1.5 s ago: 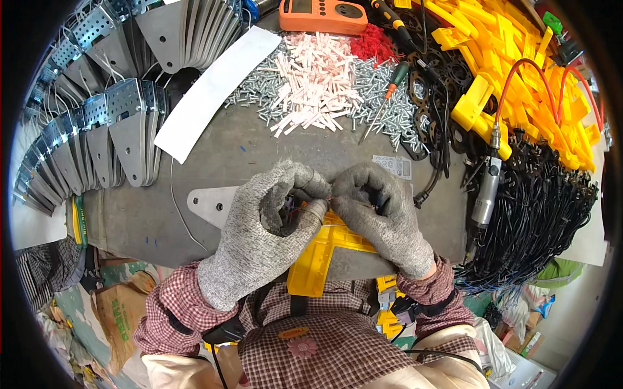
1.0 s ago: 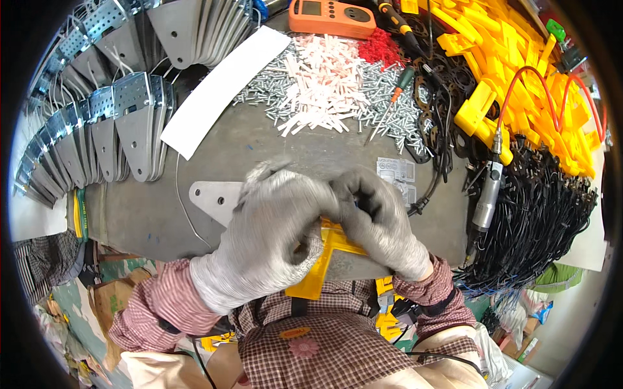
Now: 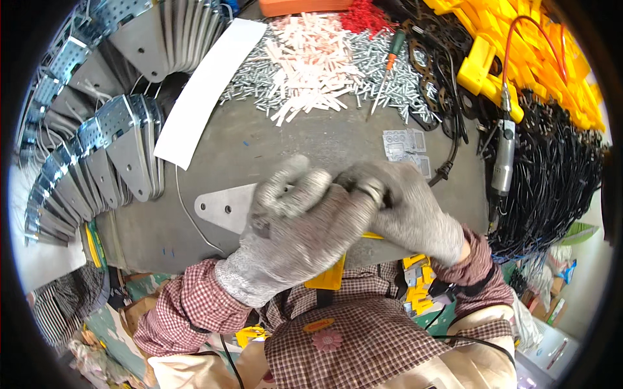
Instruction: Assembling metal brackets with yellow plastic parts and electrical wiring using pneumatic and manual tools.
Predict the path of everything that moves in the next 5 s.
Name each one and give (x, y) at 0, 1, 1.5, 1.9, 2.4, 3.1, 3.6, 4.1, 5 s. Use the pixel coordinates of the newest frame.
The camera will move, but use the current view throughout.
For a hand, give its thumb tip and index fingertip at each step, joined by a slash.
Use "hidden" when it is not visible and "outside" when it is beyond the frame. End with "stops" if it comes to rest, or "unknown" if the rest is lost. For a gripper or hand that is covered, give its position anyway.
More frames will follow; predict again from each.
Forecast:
open yellow T-shaped housing half: (337, 261) (349, 218) (349, 218) (361, 212) (361, 215) (357, 217) (348, 225) (348, 221) (346, 209)
grey metal plate with perforated bracket: (234, 207) (249, 182) stops
black power cord: (441, 173) (450, 175) (452, 171) (453, 169) (454, 166) (453, 167) (441, 171) (439, 165) (447, 164)
left hand: (332, 210)/(352, 193) (326, 201)/(341, 158) (300, 236)/(318, 229) (336, 234)/(351, 211) (343, 212)/(347, 186) (335, 208)/(343, 186) (331, 225)/(338, 204) (339, 208)/(340, 181) (319, 190)/(327, 151)
right hand: (354, 208)/(349, 190) (353, 200)/(348, 174) (351, 170)/(349, 165) (409, 206)/(398, 170) (389, 177)/(379, 158) (374, 205)/(365, 170) (359, 202)/(341, 172) (358, 211)/(347, 178) (357, 203)/(352, 179)

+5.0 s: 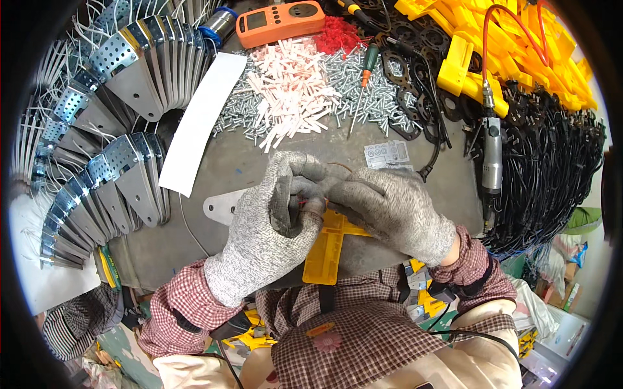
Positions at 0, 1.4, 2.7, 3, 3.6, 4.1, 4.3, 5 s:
black power cord: (426, 171) (418, 192) stops
black and yellow soldering iron: (353, 10) (418, 12) (379, 97) (380, 97) (392, 89) (386, 107) stops
thin solder wire: hidden hidden (221, 151) (221, 153) (216, 158) (225, 168) (227, 168) (200, 175)
left hand: (308, 208)/(311, 172) (279, 184)/(296, 165) (298, 197)/(313, 182) (299, 194)/(312, 184) (291, 205)/(305, 188) (307, 224)/(326, 207) (311, 224)/(328, 210) (199, 222)/(206, 209)
right hand: (343, 217)/(336, 195) (434, 8)/outside (393, 53)/(377, 67) (395, 56)/(375, 67) (408, 48)/(390, 59) (397, 57)/(380, 69) (390, 55)/(377, 72) (390, 57)/(378, 76)

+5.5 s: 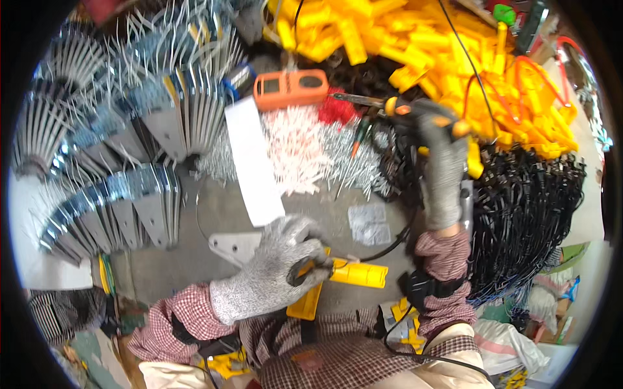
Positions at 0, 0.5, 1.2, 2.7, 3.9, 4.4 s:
open yellow T-shaped housing half: (329, 268) (322, 274) (322, 267) (314, 269) (305, 244) (305, 252)
grey metal plate with perforated bracket: (243, 248) (243, 248) (241, 247) (250, 244) (229, 254) (249, 269)
black power cord: (402, 236) (406, 233) (411, 229) (415, 226) hidden hidden
black and yellow soldering iron: (392, 106) (344, 80) (353, 86) stops
green and orange screwdriver: (355, 147) (355, 147) (355, 147) (355, 147) (337, 243) (362, 131)
left hand: (324, 278)/(321, 265) (359, 267)/(370, 240) (302, 260)/(307, 248) (299, 289)/(308, 278) (313, 284)/(306, 258) (314, 174)/(308, 150)
right hand: (422, 117)/(415, 106) (351, 85)/(345, 72) (352, 255)/(346, 250) (341, 211)/(342, 200) (321, 254)/(320, 240) (351, 150)/(359, 143)

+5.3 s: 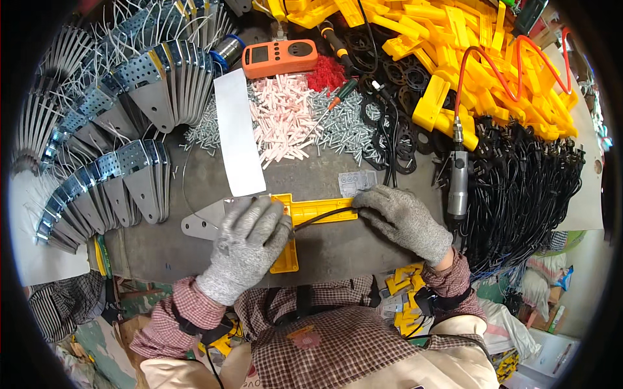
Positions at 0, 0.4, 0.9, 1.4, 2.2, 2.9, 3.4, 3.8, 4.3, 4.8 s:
grey metal plate with perforated bracket: (210, 222) (219, 221) (215, 225) (219, 228) (227, 225) (220, 229) (220, 234) stops
black power cord: (386, 181) (380, 186) (353, 196) (355, 197) (364, 193) (377, 179) stops
white paper strip: (238, 133) (238, 133) (238, 133) (238, 133) (238, 133) (238, 133) (234, 126) (268, 136) (262, 141) (254, 145)
yellow T-shaped housing cover: hidden hidden hidden hidden (487, 163) (289, 212) (286, 217) (286, 217) (286, 217) (291, 212)
left hand: (276, 236)/(286, 217) (288, 252)/(287, 231) (293, 268)/(287, 231) (304, 274)/(293, 234) (315, 269)/(298, 230) (296, 272)/(294, 233) (191, 155)/(186, 147) (213, 142)/(211, 129) (205, 146)/(209, 135) (277, 283)/(286, 273)
right hand: (367, 217)/(358, 203) (306, 219)/(290, 206) (393, 59)/(383, 53) (387, 21)/(383, 12) (485, 124)/(483, 102) (315, 209)/(313, 190) (208, 150)/(204, 140) (235, 126)/(231, 120) (228, 114)/(234, 106) (323, 248)/(313, 235)

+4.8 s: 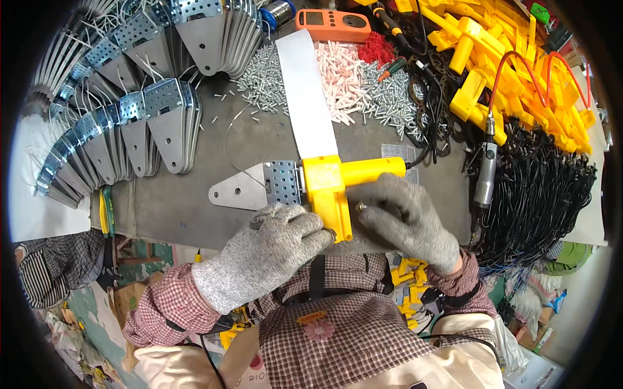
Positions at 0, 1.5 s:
white paper strip: (308, 97) (300, 111)
left hand: (309, 250)/(321, 239) (248, 129)/(257, 118)
right hand: (367, 213)/(358, 198) (282, 59)/(283, 44)

